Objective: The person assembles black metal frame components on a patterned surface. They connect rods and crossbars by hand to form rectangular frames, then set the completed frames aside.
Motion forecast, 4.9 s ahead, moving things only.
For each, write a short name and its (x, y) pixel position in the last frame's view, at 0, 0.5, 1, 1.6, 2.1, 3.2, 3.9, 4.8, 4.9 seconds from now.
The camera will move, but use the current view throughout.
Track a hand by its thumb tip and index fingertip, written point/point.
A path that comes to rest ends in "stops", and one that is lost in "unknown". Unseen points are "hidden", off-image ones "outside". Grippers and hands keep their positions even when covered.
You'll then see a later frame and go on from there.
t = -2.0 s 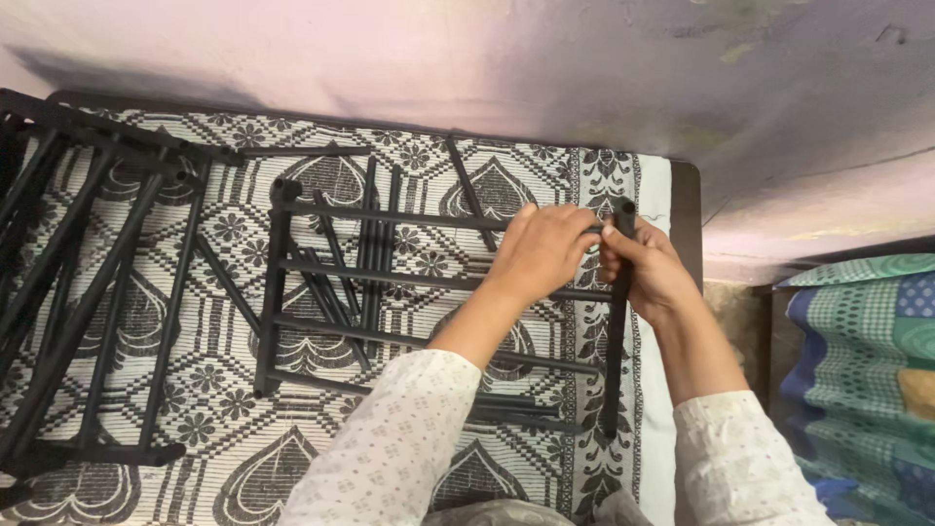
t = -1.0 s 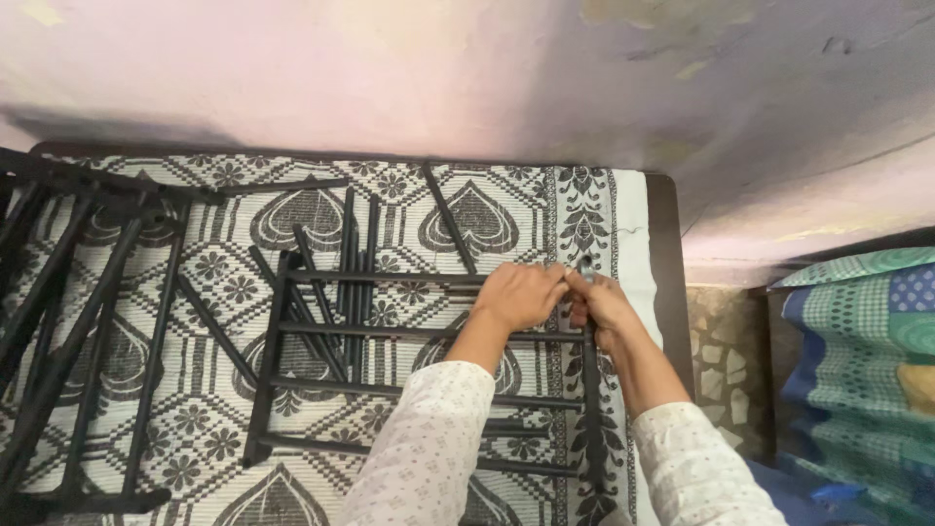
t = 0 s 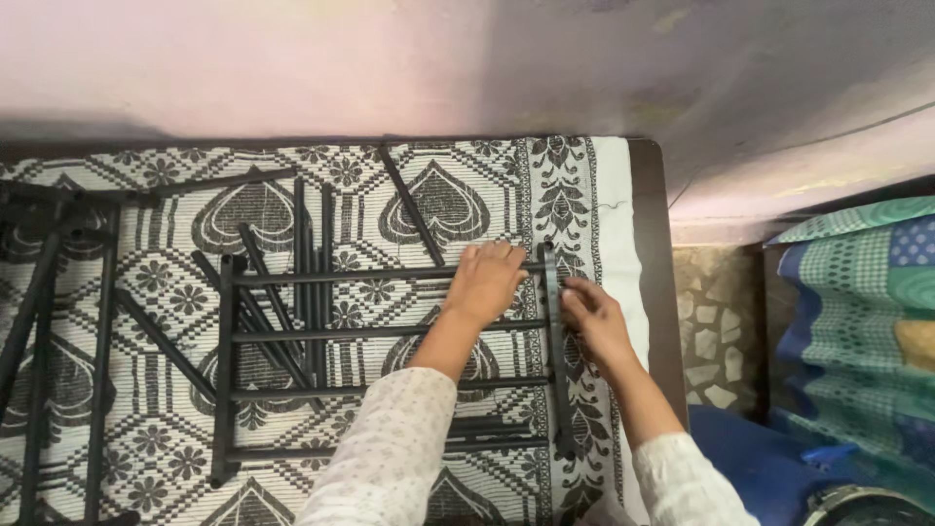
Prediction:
black four-bar rack frame: (389, 361) (399, 353) (400, 350) (394, 353) (393, 355) (393, 348) (388, 345) stops
left hand: (526, 270)/(520, 258) (504, 330)/(523, 310) (506, 324)/(528, 307) (503, 326)/(524, 313) (516, 324)/(517, 297) (512, 376)/(512, 370) (509, 363)/(510, 355) (510, 423)/(520, 415) (508, 422)/(519, 411)
right hand: (565, 295)/(561, 286) (549, 342)/(563, 313) (554, 337)/(560, 311) (548, 338)/(554, 306) (569, 335)/(567, 309) (552, 375)/(558, 340) (553, 361)/(555, 328) (559, 408)/(561, 364) (559, 415)/(561, 361)

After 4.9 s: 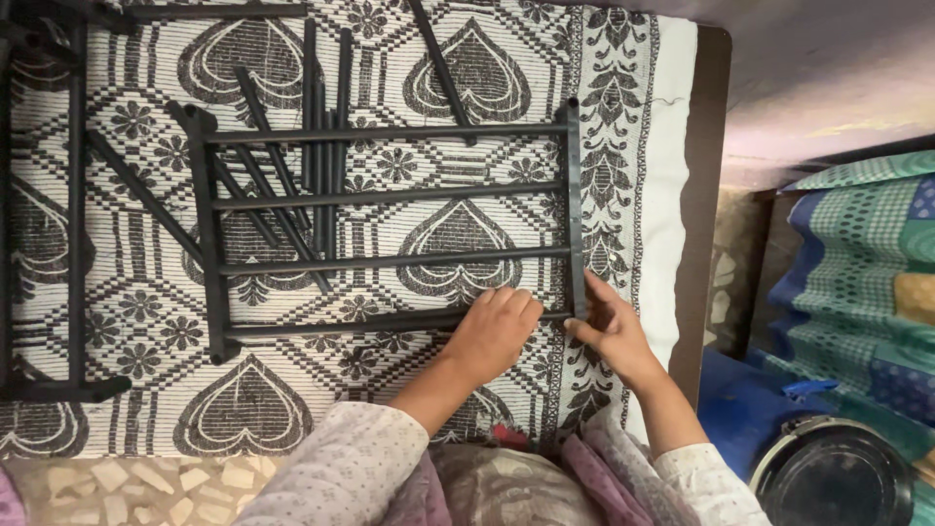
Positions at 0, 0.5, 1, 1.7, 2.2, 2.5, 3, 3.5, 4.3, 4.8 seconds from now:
left hand: (520, 327)/(533, 317) (517, 321)/(537, 306) (521, 313)/(538, 300) (530, 294)/(544, 276) (504, 172)/(517, 149) (488, 180)/(510, 157) (524, 178)/(514, 164) (539, 178)/(531, 159) (534, 168)/(530, 149) (536, 173)/(540, 159)
right hand: (570, 325)/(580, 271) (571, 320)/(579, 266) (567, 310)/(578, 267) (566, 288)/(577, 249) (555, 179)/(572, 147) (554, 177)/(568, 145) (556, 169)/(573, 156) (555, 170)/(570, 164) (551, 174)/(562, 165) (557, 171)/(570, 137)

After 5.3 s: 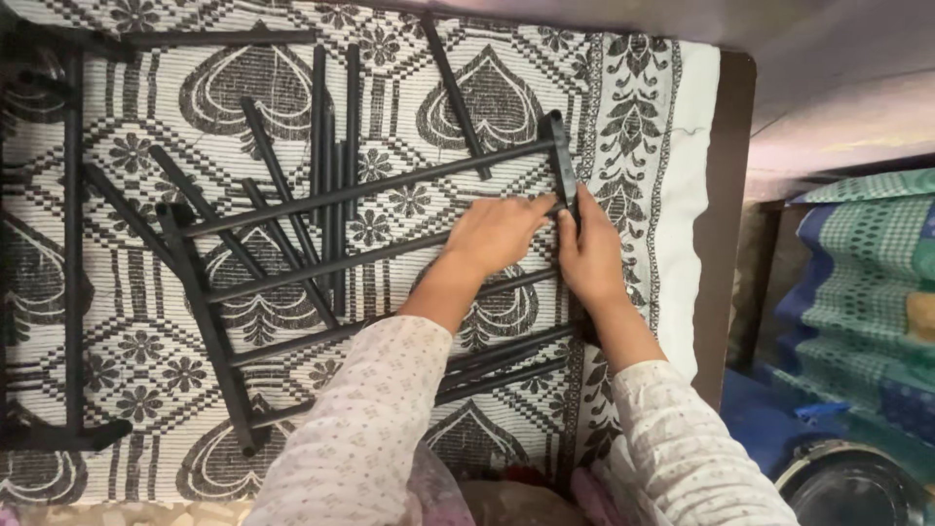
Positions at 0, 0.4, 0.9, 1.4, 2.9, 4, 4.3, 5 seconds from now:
black four-bar rack frame: (390, 282) (393, 280) (387, 281) (395, 279) (413, 305) (446, 298) (451, 279) (440, 251)
left hand: (542, 219)/(549, 200) (545, 216)/(538, 209) (544, 207)/(540, 202) (551, 214)/(547, 205) (119, 232)/(180, 257) (54, 185)/(202, 227) (69, 166)/(196, 217) (58, 226)/(57, 142)
right hand: (567, 209)/(582, 179) (578, 211)/(575, 184) (578, 212)/(576, 184) (577, 210)/(575, 182) (670, 194)/(619, 218) (777, 161)/(661, 192) (790, 152)/(666, 177) (739, 241)/(734, 165)

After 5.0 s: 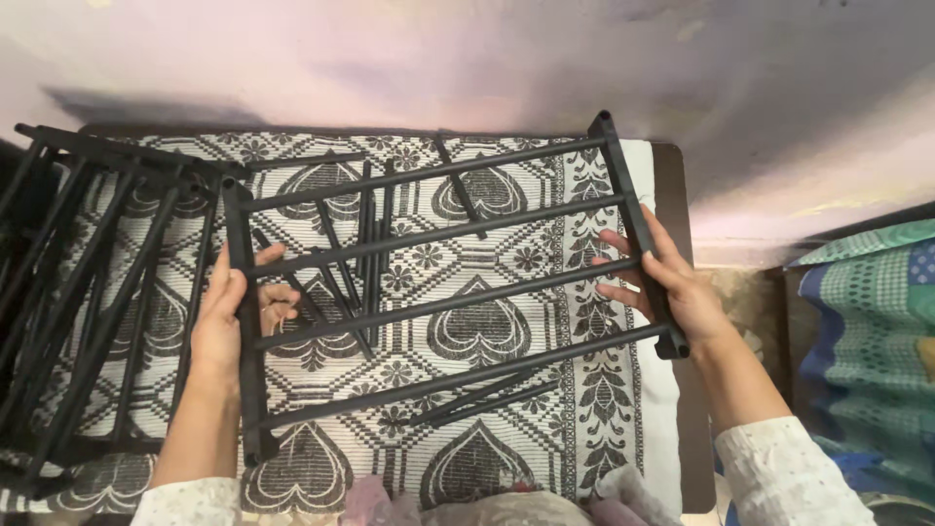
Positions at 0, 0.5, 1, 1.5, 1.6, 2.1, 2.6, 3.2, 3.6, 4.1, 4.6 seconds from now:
black four-bar rack frame: (446, 275) (437, 276) (428, 284) (378, 272) (373, 273) (418, 290) (574, 300) (495, 269) (417, 272) (387, 279) (406, 287)
short black rod: (479, 394) (479, 394) (479, 394) (479, 394) (479, 394) (479, 394) (479, 394) (434, 367) (313, 345) (282, 292) (239, 308)
short black rod: (494, 405) (494, 405) (494, 405) (494, 405) (494, 405) (494, 405) (494, 405) (430, 377) (317, 353) (275, 300) (243, 313)
bunch of black rods: (336, 263) (336, 263) (336, 263) (336, 263) (336, 263) (336, 263) (336, 263) (336, 263) (322, 288) (246, 263) (237, 291)
left hand: (233, 266)/(237, 228) (200, 276)/(196, 226) (177, 299)/(171, 248) (149, 272)/(138, 228) (153, 269)/(143, 226) (191, 238)/(223, 215) (370, 287)/(405, 294) (412, 381)/(416, 368) (391, 319)/(401, 297) (281, 304)/(266, 269) (361, 371)/(347, 306)
right hand: (650, 252)/(641, 208) (648, 251)/(638, 200) (654, 252)/(641, 197) (570, 253)/(575, 204) (561, 256)/(569, 205) (605, 298)/(600, 291) (740, 346)/(734, 336) (648, 289)/(644, 280) (571, 283)/(567, 271) (529, 293)/(529, 275) (553, 302)/(551, 283)

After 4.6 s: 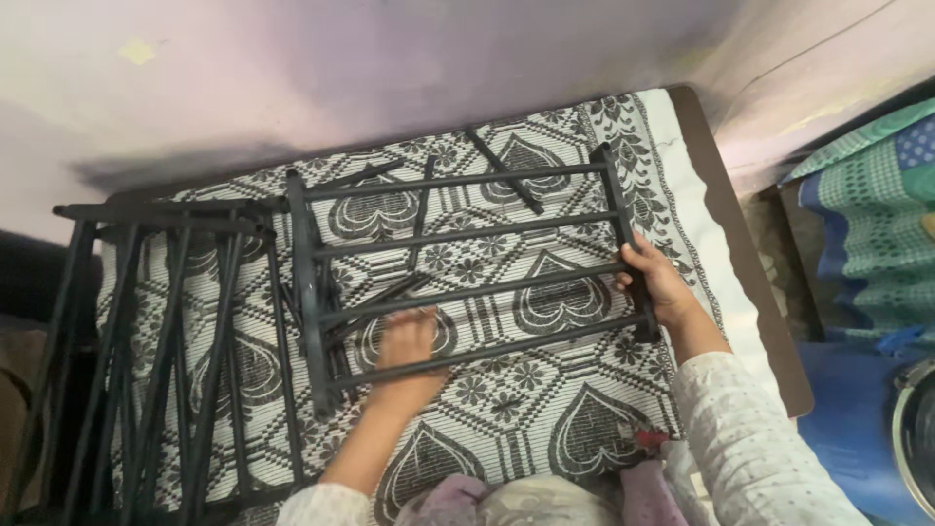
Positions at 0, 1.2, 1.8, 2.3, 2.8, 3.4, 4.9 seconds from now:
black four-bar rack frame: (467, 266) (548, 280) (546, 287) (560, 283) (543, 276) (543, 268) (550, 232)
short black rod: (504, 171) (505, 164) (419, 208) (450, 158) (410, 183) (375, 186) (474, 308)
short black rod: (421, 212) (421, 212) (421, 212) (452, 145) (415, 186) (393, 178) (382, 132)
left hand: (452, 357)/(424, 296) (412, 294)/(379, 256) (415, 310)/(401, 299) (419, 294)/(385, 269) (418, 280)/(383, 257) (419, 267)/(394, 246) (440, 290)/(430, 287)
right hand: (625, 247)/(615, 229) (518, 209)/(523, 183) (455, 214)/(423, 197) (467, 169)/(470, 150) (416, 202)/(414, 180) (392, 196)/(392, 175) (451, 319)/(452, 309)

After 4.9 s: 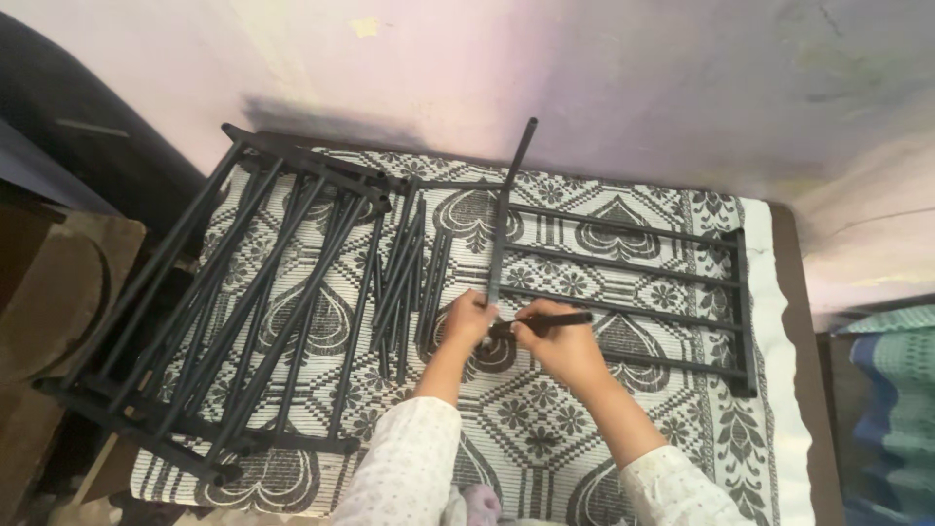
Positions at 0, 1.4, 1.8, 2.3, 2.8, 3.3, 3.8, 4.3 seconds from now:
short black rod: (548, 321) (511, 334) (497, 333) (505, 326) (491, 341) stops
short black rod: (430, 288) (430, 288) (430, 288) (438, 267) (423, 260) (802, 234) (913, 272) (844, 215)
short black rod: (438, 292) (438, 292) (438, 292) (446, 269) (438, 267) (855, 252) (817, 301) (755, 323)
left hand: (497, 310)/(487, 304) (494, 315)/(490, 307) (496, 315)/(491, 308) (462, 296)/(451, 277) (431, 302)/(414, 266) (702, 283)/(696, 264) (708, 322)/(696, 300) (681, 394)/(666, 327)
right hand: (517, 329)/(519, 321) (497, 349)/(493, 338) (485, 345)/(488, 337) (520, 347)/(509, 318) (553, 329)/(549, 306) (698, 300)/(663, 280) (808, 273)/(820, 265) (772, 224)/(779, 215)

